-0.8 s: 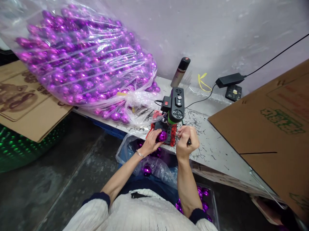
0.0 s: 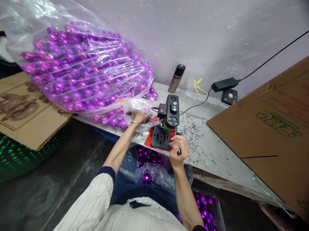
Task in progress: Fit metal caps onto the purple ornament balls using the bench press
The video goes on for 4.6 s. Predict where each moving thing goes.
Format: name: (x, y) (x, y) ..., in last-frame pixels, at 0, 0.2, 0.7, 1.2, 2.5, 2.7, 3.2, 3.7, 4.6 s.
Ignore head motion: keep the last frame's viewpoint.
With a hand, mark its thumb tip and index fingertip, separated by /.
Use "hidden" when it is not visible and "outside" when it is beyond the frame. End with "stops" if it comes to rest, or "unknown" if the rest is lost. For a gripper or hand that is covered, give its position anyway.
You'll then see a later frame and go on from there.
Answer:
black press lever handle: (179, 150) (179, 150) (181, 149) (181, 149) (178, 152) (177, 152) (177, 152) (186, 147) (178, 151)
purple ornament ball: hidden (144, 119) (149, 135) (159, 136) (163, 135) (164, 135) (163, 135) (163, 136) hidden
left hand: (151, 114)/(147, 117) (148, 117)/(144, 115) (152, 134)/(149, 129) (163, 140)/(160, 130) (166, 141)/(162, 129) stops
right hand: (176, 141)/(170, 147) (177, 140)/(170, 146) (178, 140)/(172, 145) (177, 140)/(172, 144) (174, 144)/(169, 146) (174, 146)/(169, 147) (174, 146)/(169, 148) (181, 137)/(175, 142) (176, 142)/(170, 147)

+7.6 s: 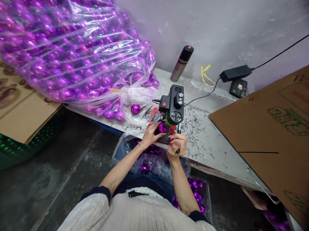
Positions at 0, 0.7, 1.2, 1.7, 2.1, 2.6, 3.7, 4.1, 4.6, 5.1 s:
black press lever handle: (178, 149) (190, 143) (182, 147) (182, 147) (181, 147) (190, 143) (178, 149) stops
purple ornament ball: (136, 109) (136, 109) (137, 109) (142, 119) (139, 122) (154, 125) (163, 128) stops
left hand: (165, 134)/(163, 122) (162, 140)/(160, 127) (142, 112)/(139, 104) (142, 120)/(145, 114) (145, 122)/(139, 117) (154, 123)/(153, 119) (166, 133)/(162, 122) stops
right hand: (176, 142)/(170, 143) (187, 133)/(177, 139) (180, 136)/(172, 142) (180, 137)/(172, 142) (179, 137)/(172, 142) (186, 131)/(177, 137) (176, 140)/(170, 142) stops

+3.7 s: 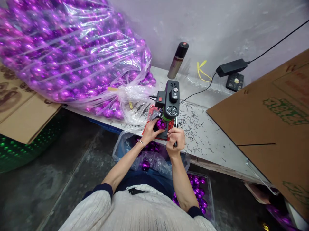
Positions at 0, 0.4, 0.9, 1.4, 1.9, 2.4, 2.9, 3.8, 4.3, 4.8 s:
black press lever handle: (175, 143) (175, 143) (175, 143) (173, 142) (179, 140) (177, 141) (178, 141) (178, 141) (180, 140) (186, 135)
purple ornament ball: (161, 124) (161, 125) (161, 124) (161, 124) (154, 150) hidden hidden hidden hidden hidden
left hand: (164, 129)/(160, 119) (164, 130)/(160, 119) (164, 129)/(160, 119) (164, 128)/(160, 118) (156, 154)/(159, 144) (127, 101)/(125, 95) unknown
right hand: (173, 134)/(167, 137) (171, 136)/(167, 138) (172, 136)/(167, 138) (173, 135)/(167, 137) (177, 130)/(170, 135) (175, 132)/(168, 137) (175, 132)/(168, 137) (175, 132)/(169, 137) (177, 129)/(171, 135) (182, 123)/(175, 131)

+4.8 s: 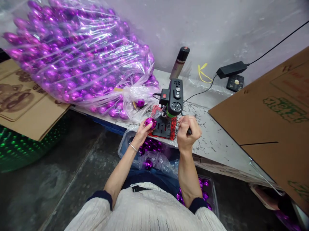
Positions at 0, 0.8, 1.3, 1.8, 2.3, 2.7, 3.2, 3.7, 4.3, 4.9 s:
black press lever handle: (189, 131) (187, 134) (186, 136) (179, 140) (178, 140) (177, 140) (184, 136) (182, 138) (190, 132) (188, 134)
purple ornament ball: (150, 124) (161, 124) (165, 124) (164, 124) (164, 124) (165, 125) (159, 141) hidden hidden hidden
purple ornament ball: (140, 103) (140, 103) (140, 103) (140, 103) (140, 103) (140, 103) (140, 103) (141, 102) (158, 122) (164, 124)
left hand: (153, 124)/(150, 118) (164, 130)/(162, 119) (168, 129)/(164, 118) (168, 130)/(164, 119) (168, 130)/(164, 119) (168, 130)/(164, 119) (161, 143)/(157, 126) (146, 102)/(142, 102) (163, 126)/(157, 118) (167, 131)/(164, 119)
right hand: (185, 119)/(178, 128) (183, 123)/(176, 129) (181, 125)/(176, 131) (176, 132)/(171, 134) (175, 135)/(171, 136) (175, 134)/(170, 137) (181, 126)/(175, 132) (179, 128)/(173, 133) (185, 120)/(179, 128) (183, 123)/(177, 128)

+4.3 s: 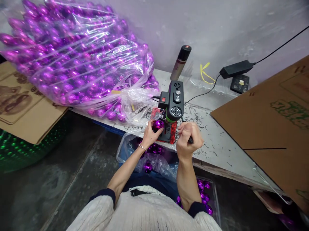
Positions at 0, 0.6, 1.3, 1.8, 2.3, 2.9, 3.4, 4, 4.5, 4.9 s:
black press lever handle: (190, 139) (188, 142) (179, 146) (178, 146) (178, 146) (174, 146) (185, 143) stops
purple ornament ball: (157, 125) (163, 128) (164, 127) (164, 127) (164, 127) (164, 127) (157, 145) hidden hidden hidden
left hand: (163, 129)/(156, 121) (167, 134)/(164, 122) (168, 134)/(164, 121) (168, 134)/(165, 122) (168, 134)/(164, 121) (167, 132)/(164, 121) (161, 150)/(159, 137) (151, 102)/(150, 103) (150, 102)/(147, 103) (149, 125)/(149, 121)
right hand: (185, 126)/(179, 135) (184, 130)/(176, 135) (176, 138)/(171, 140) (176, 139)/(170, 141) (176, 140)/(170, 141) (174, 140)/(169, 142) (183, 131)/(175, 138) (179, 134)/(172, 140) (179, 134)/(171, 140) (181, 133)/(174, 139)

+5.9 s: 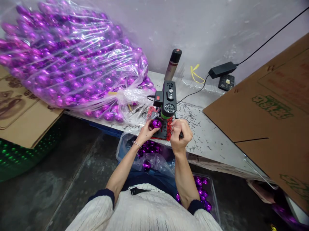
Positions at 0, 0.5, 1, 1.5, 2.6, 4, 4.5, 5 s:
black press lever handle: (181, 135) (180, 136) (174, 140) (173, 141) (177, 139) (177, 138) (183, 132) (182, 134)
purple ornament ball: hidden hidden hidden hidden hidden (143, 115) (153, 124) (159, 124)
left hand: (159, 128)/(154, 120) (163, 130)/(159, 120) (163, 130)/(159, 120) (163, 130)/(158, 120) (157, 155)/(157, 143) (145, 115)/(143, 110) (154, 125)/(152, 119) (162, 129)/(157, 120)
right hand: (177, 124)/(170, 131) (176, 125)/(170, 131) (171, 133)/(166, 135) (170, 135)/(166, 137) (174, 130)/(168, 135) (174, 128)/(168, 133) (178, 120)/(172, 127) (177, 124)/(171, 129)

